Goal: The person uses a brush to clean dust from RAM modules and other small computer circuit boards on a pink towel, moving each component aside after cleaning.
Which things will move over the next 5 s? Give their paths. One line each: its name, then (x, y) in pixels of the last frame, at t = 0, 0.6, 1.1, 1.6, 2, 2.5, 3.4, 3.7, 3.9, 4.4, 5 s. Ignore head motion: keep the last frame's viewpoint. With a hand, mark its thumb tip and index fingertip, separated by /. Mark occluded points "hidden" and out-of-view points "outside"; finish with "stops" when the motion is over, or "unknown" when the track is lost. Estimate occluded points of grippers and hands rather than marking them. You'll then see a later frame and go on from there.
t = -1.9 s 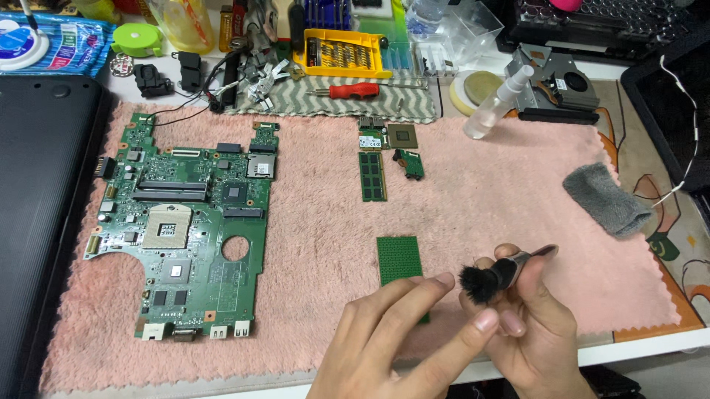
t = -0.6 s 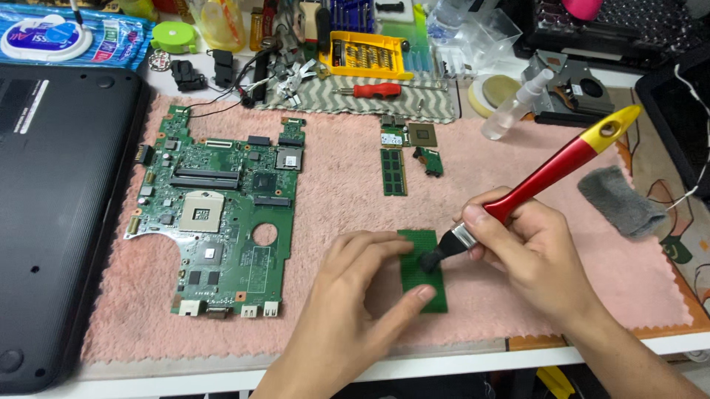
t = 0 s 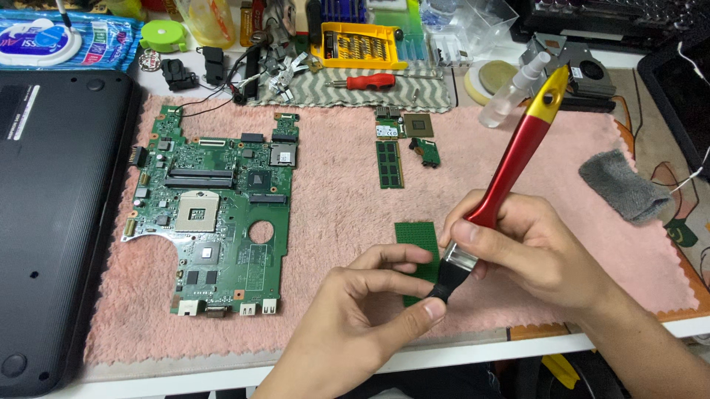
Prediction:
red and yellow paintbrush: (503, 180) (499, 185) (496, 178) (505, 195) (507, 201) (500, 192) (476, 215) (483, 209) (483, 202) (498, 183) (497, 197)
left hand: (440, 312)/(444, 296) (431, 306)/(444, 303) (397, 273)/(409, 266) (424, 301)/(384, 286) (425, 309)/(391, 275) (426, 310)/(392, 280) (425, 310)/(391, 279) (425, 310)/(393, 280) (426, 311)/(393, 281) (426, 310)/(394, 279) (424, 311)/(391, 273)
right hand: (456, 229)/(440, 244) (455, 229)/(441, 243) (463, 206)/(454, 220) (438, 223)/(437, 218) (435, 220)/(436, 214) (431, 219)/(432, 213) (415, 232)/(409, 228) (419, 234)/(412, 228) (422, 225)/(419, 223) (436, 217)/(434, 216) (433, 229)/(428, 223)

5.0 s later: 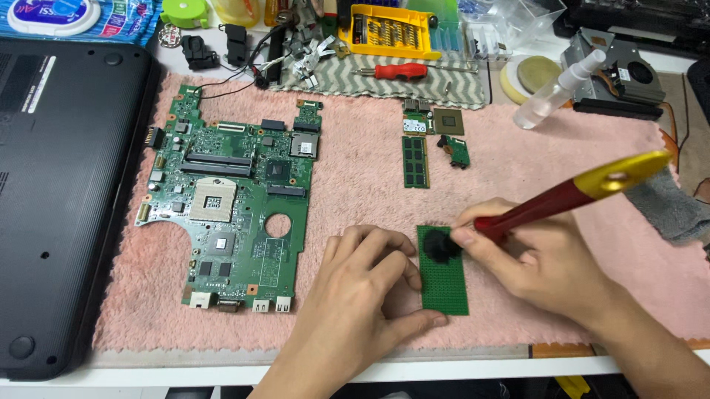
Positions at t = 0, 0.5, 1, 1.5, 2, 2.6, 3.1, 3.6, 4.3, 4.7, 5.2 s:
red and yellow paintbrush: (535, 209) (545, 216) (543, 207) (547, 240) (545, 247) (547, 274) (565, 297) (633, 257) (675, 220) (597, 211) (589, 219)
green rectangular touchpad circuit board: (443, 270) (446, 269) (447, 270) (450, 269) (453, 268) (452, 270) (451, 270) (460, 271) (481, 281) (461, 301) (495, 235)
left hand: (445, 324)/(413, 281) (443, 325)/(409, 272) (446, 326)/(409, 265) (446, 325)/(411, 266) (449, 325)/(414, 267) (456, 362)/(422, 265) (459, 352)/(422, 264) (456, 332)/(425, 263) (449, 337)/(458, 214) (436, 352)/(471, 240) (429, 285)/(435, 134)
right hand: (460, 238)/(455, 230) (461, 240)/(455, 233) (463, 232)/(458, 227) (460, 262)/(456, 255) (459, 263)/(457, 263) (460, 289)/(459, 278) (474, 318)/(467, 302) (527, 266)/(517, 250) (598, 216)/(575, 214) (554, 211)/(538, 239) (581, 221)/(607, 184)

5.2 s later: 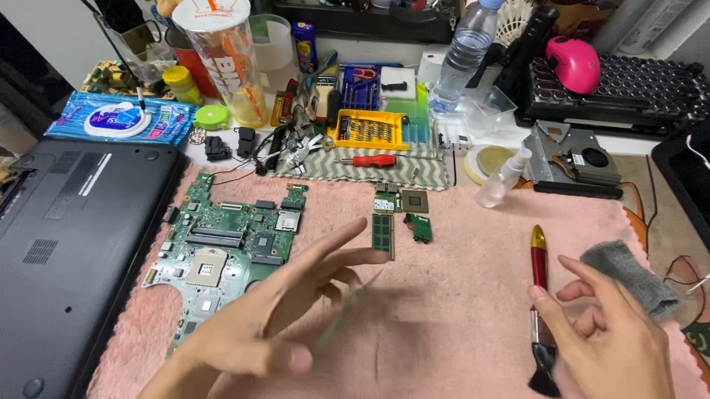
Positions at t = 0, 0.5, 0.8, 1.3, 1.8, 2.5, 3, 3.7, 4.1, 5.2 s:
green rectangular touchpad circuit board: (346, 314) (335, 224) (346, 207) (355, 219) stops
small clear spray bottle: (503, 180) (503, 180) (503, 180) (511, 176) (513, 200) (548, 198) (505, 211) (486, 216) (475, 212) (402, 201)
left hand: (307, 351)/(363, 225) (332, 268)/(346, 147) (346, 241)/(363, 144) (350, 263)/(364, 170) (396, 199)/(400, 191) (418, 202)/(429, 189) (394, 200)/(402, 187) (311, 200)/(315, 193) (282, 187)/(289, 183) (286, 197)/(291, 193)
right hand: (540, 297)/(562, 262) (503, 252)/(502, 219) (524, 188)/(575, 153) (505, 184)/(539, 134) (500, 204)/(500, 168) (532, 193)/(536, 157) (494, 213)/(485, 190) (470, 214)/(458, 191) (465, 215)/(455, 194) (378, 201)/(370, 192)

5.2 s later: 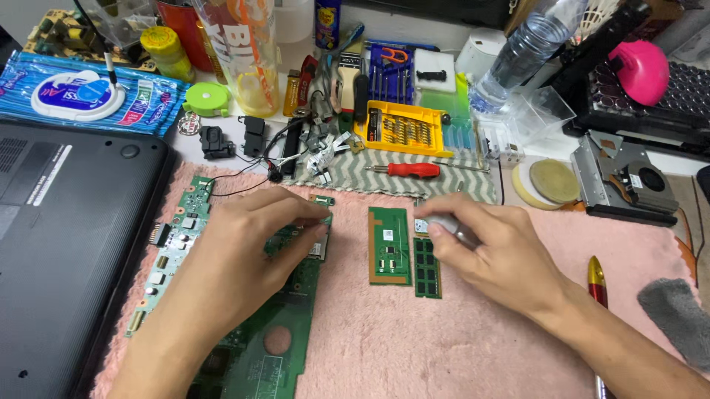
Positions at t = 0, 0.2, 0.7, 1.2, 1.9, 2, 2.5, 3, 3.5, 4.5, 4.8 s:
red and yellow paintbrush: (599, 297) (599, 297) (599, 297) (599, 297) (688, 371) outside outside (634, 393) (572, 374) (580, 379) (583, 382)
green rectangular touchpad circuit board: (389, 246) (389, 246) (389, 246) (396, 249) (395, 253) (395, 257) outside outside outside outside outside
small clear spray bottle: (457, 231) (513, 212) (558, 182) (533, 178) stops
left hand: (323, 228)/(328, 221) (327, 241)/(336, 223) (354, 295)/(356, 227) (373, 296)/(373, 214) (368, 289)/(385, 201) (366, 294)/(384, 199) outside/(438, 346) outside/(448, 356) outside/(436, 339) outside outside
right hand: (431, 231)/(419, 217) (498, 215)/(486, 187) (565, 172)/(573, 152) (584, 221)/(582, 231) (609, 338)/(597, 345) (628, 339)/(631, 365) (620, 391)/(608, 345) (507, 359)/(511, 338) (472, 371)/(470, 354) (468, 386)/(460, 368) (477, 391)/(465, 372)

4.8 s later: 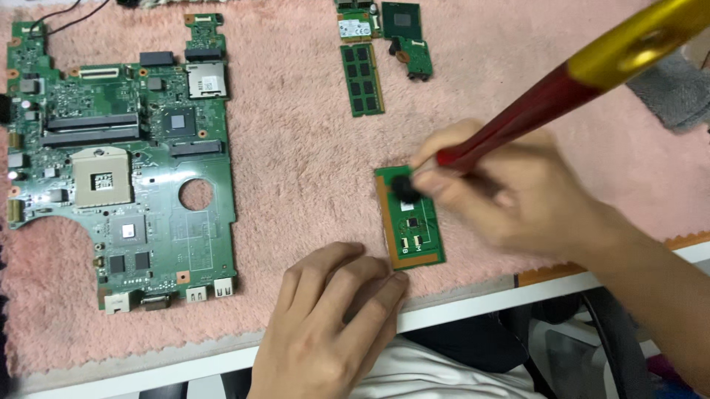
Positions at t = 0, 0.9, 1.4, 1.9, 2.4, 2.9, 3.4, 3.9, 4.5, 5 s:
red and yellow paintbrush: (530, 111) (548, 152) (543, 184) (566, 173) (547, 211) (515, 191) (540, 209) (561, 232) (551, 235) (578, 223)
left hand: (402, 298)/(401, 277) (404, 290)/(398, 272) (401, 293)/(400, 274) (399, 284)/(398, 271) (396, 284)/(398, 270) (390, 289)/(396, 272) (401, 287)/(393, 273) (401, 289)/(394, 275) (404, 291)/(403, 269) (398, 286)/(398, 274)
right hand: (425, 185)/(411, 171) (445, 214)/(432, 207) (434, 224)/(420, 210) (457, 216)/(451, 207) (447, 244)/(432, 222) (418, 227)/(406, 213) (443, 239)/(431, 226) (450, 267)/(436, 252) (440, 254)/(425, 236) (461, 254)/(453, 234)

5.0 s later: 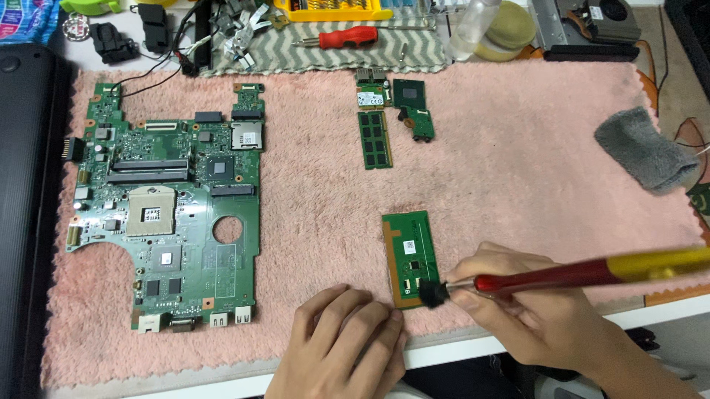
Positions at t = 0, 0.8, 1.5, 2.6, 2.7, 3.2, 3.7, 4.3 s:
red and yellow paintbrush: (558, 276) (558, 278) (542, 249) (554, 252) (565, 246) (523, 248) (503, 228) (537, 203)
right hand: (459, 299)/(452, 281) (468, 294)/(469, 291) (456, 283)/(444, 263) (473, 281)/(460, 268) (476, 270)/(467, 251) (425, 269)/(415, 252) (415, 255)/(408, 245) (454, 243)/(442, 232)

